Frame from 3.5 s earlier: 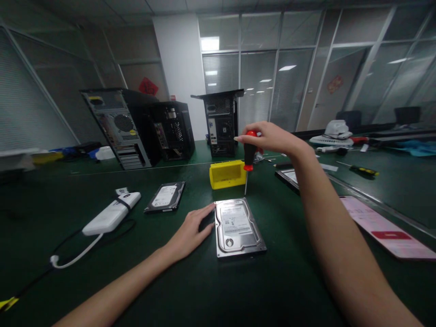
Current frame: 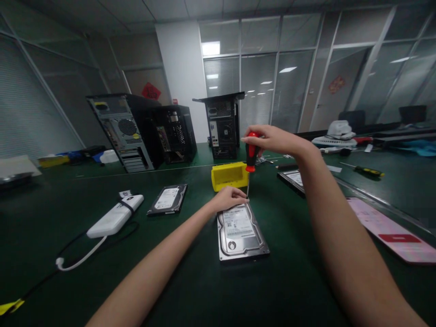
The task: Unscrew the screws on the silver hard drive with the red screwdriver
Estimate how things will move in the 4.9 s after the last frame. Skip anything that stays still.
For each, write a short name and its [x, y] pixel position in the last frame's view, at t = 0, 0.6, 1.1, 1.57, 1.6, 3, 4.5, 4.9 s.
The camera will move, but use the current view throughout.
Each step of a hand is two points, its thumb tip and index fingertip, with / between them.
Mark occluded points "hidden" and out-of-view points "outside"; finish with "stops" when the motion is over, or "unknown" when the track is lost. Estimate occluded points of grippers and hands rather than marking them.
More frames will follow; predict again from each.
silver hard drive: [241, 230] [242, 230] [241, 228] [242, 215] [243, 214] stops
left hand: [249, 201]/[248, 200] [253, 205]/[248, 200] [256, 281]/[246, 214] [254, 247]/[249, 211] [255, 246]/[249, 210] [254, 241]/[249, 209] stops
right hand: [242, 141]/[244, 144] [240, 141]/[237, 144] [237, 143]/[236, 148] [235, 139]/[235, 140] [236, 139]/[236, 140] [243, 130]/[240, 142] [239, 142]/[242, 140] [245, 132]/[240, 137]

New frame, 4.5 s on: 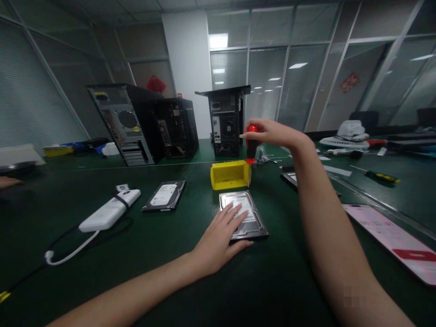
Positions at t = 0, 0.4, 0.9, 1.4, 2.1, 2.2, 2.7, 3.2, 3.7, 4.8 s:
right hand: [242, 139]/[245, 137] [249, 128]/[244, 134] [245, 129]/[244, 136] [244, 131]/[242, 137] [244, 131]/[251, 139] [243, 130]/[250, 139] [247, 130]/[243, 136] [241, 135]/[245, 139] [246, 124]/[250, 139] [246, 131]/[248, 138]

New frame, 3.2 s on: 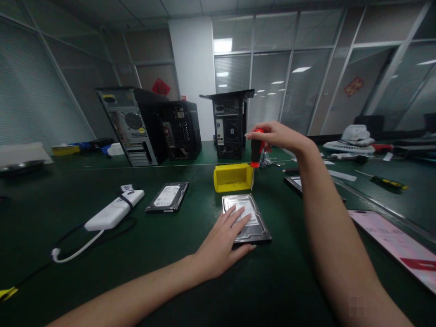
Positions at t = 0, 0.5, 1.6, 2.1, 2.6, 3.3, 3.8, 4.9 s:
right hand: [246, 138]/[249, 142] [251, 128]/[254, 142] [251, 134]/[252, 142] [252, 134]/[253, 142] [252, 132]/[257, 142] [253, 133]/[251, 141] [252, 135]/[255, 143] [255, 133]/[250, 141]

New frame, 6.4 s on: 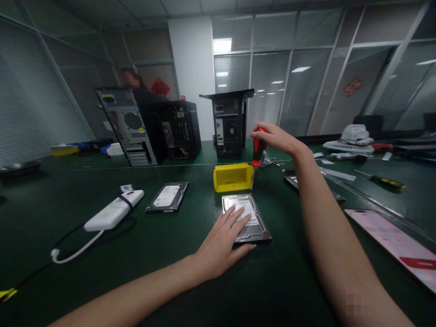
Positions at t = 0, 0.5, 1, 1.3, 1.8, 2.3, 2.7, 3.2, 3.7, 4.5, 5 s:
right hand: [252, 135]/[252, 138] [253, 136]/[247, 136] [247, 139]/[246, 138] [248, 138]/[247, 138] [245, 140]/[245, 140] [247, 140]/[247, 139] [246, 142]/[252, 141] [252, 133]/[250, 139] [249, 136]/[251, 141] stops

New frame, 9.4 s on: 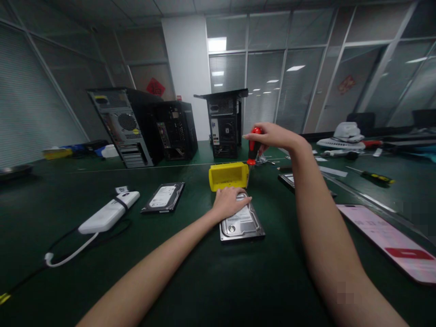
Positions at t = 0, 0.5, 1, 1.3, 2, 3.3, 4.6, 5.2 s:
right hand: [242, 139]/[251, 139] [238, 136]/[250, 142] [247, 130]/[249, 143] [241, 128]/[247, 141] [244, 133]/[244, 138] [242, 132]/[248, 140] [249, 132]/[247, 140] [246, 136]/[248, 139]

